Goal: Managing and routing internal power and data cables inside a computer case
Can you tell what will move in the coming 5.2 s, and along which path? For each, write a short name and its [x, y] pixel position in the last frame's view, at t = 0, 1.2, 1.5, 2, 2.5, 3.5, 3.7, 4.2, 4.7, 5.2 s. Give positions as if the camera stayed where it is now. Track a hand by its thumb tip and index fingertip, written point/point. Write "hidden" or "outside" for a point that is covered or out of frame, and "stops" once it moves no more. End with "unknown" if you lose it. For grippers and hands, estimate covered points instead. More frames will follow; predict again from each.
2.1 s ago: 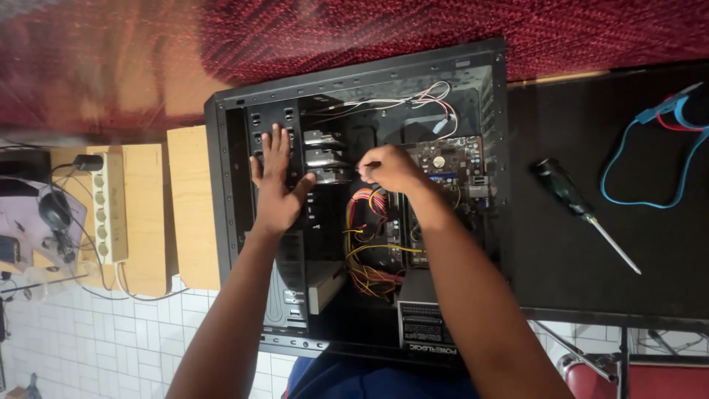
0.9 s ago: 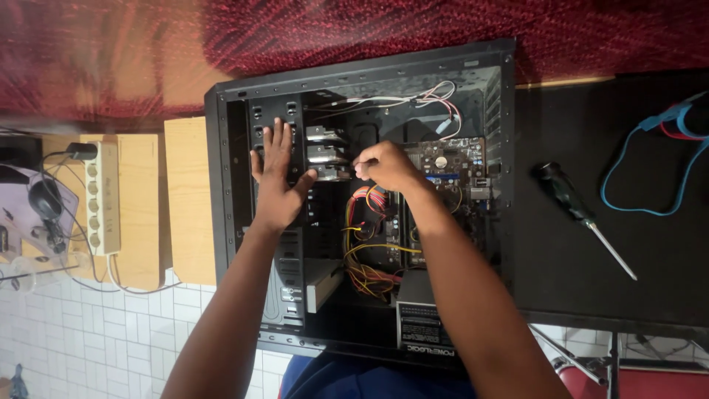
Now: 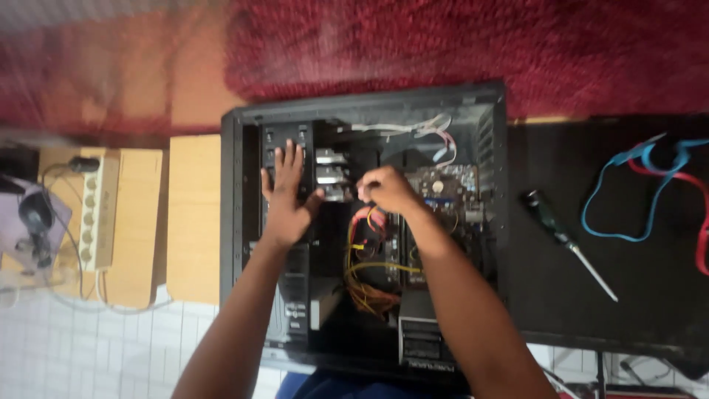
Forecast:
black SATA power connector with colored wires: [361, 188] [363, 186] [362, 183] [365, 189] [377, 172] [385, 160] [387, 177] [400, 190] [376, 203] [384, 213]
left hand: [324, 192]/[299, 144] [324, 195]/[305, 148] [324, 195]/[306, 148] [325, 195]/[305, 150] [324, 193]/[305, 149] [325, 198]/[317, 161] [385, 214]/[385, 205] [394, 216]/[386, 189] [378, 210]/[370, 209] [382, 223]/[369, 208]
right hand: [360, 189]/[358, 191] [359, 196]/[359, 192] [359, 195]/[358, 192] [357, 193]/[357, 189] [370, 176]/[372, 163] [383, 163]/[385, 151] [391, 173]/[395, 160] [410, 183]/[418, 169] [384, 213]/[385, 198] [397, 216]/[396, 203]

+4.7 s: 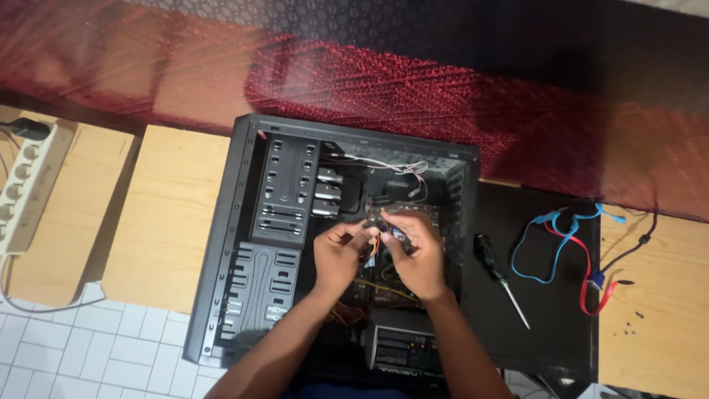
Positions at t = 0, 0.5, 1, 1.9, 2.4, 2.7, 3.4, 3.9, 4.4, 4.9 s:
black SATA power connector with colored wires: [377, 223] [382, 232] [367, 239] [348, 210] [344, 208] stops
left hand: [376, 230]/[369, 228] [384, 240]/[377, 225] [378, 244]/[373, 229] [303, 202]/[298, 179] [345, 213]/[293, 168] stops
right hand: [383, 231]/[388, 219] [388, 237]/[387, 226] [371, 251]/[377, 234] [355, 210]/[355, 210] [352, 210]/[354, 213] [353, 210]/[354, 213] [353, 212]/[350, 212] [352, 213]/[351, 212] [349, 212]/[349, 212] [351, 219]/[347, 215]

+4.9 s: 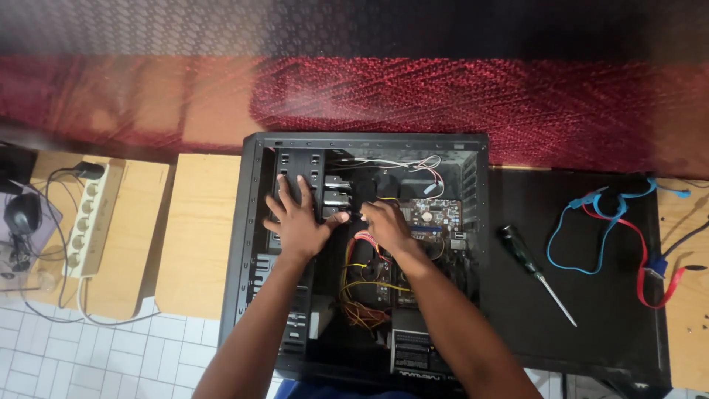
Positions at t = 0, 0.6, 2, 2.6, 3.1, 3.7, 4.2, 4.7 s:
left hand: [350, 216]/[301, 183] [349, 216]/[302, 183] [348, 217]/[299, 184] [349, 217]/[299, 183] [346, 221]/[298, 184] [330, 218]/[301, 187] [328, 216]/[301, 187] [352, 227]/[296, 184]

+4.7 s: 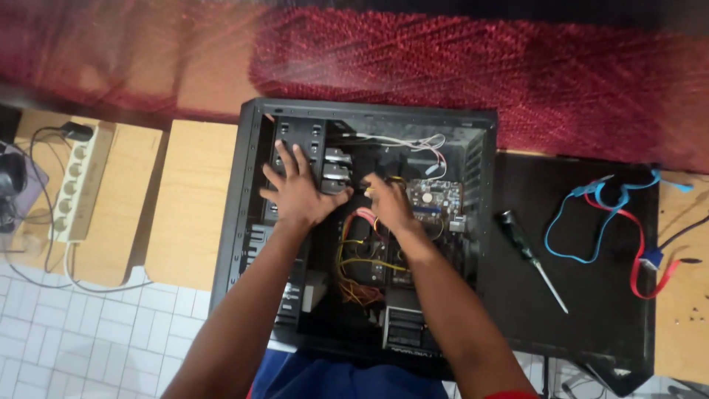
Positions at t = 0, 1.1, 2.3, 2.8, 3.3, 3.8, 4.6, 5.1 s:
left hand: [350, 198]/[293, 150] [323, 181]/[294, 150] [322, 181]/[294, 150] [326, 180]/[298, 148] [326, 177]/[298, 146] [325, 178]/[297, 147] [325, 180]/[295, 148] [319, 186]/[292, 154]
right hand: [372, 201]/[364, 182] [366, 194]/[362, 193] [368, 187]/[369, 180] [370, 194]/[368, 184] [358, 192]/[354, 185] [359, 193]/[356, 187] stops

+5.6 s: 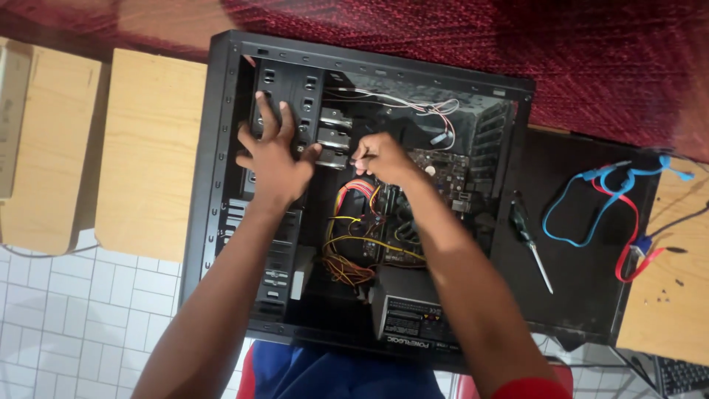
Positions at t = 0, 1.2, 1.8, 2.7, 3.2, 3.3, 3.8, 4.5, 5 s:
black SATA power connector with colored wires: [357, 161] [392, 197] [407, 189] [407, 180] [365, 159] [362, 162] [358, 155] [357, 160] [361, 147]
right hand: [354, 164]/[355, 158] [399, 215]/[411, 189] [422, 200]/[423, 183] [402, 192]/[418, 177] [367, 162]/[362, 154] [363, 164]/[357, 157] [358, 160]/[354, 155] [356, 161]/[358, 156] [362, 158]/[358, 150]

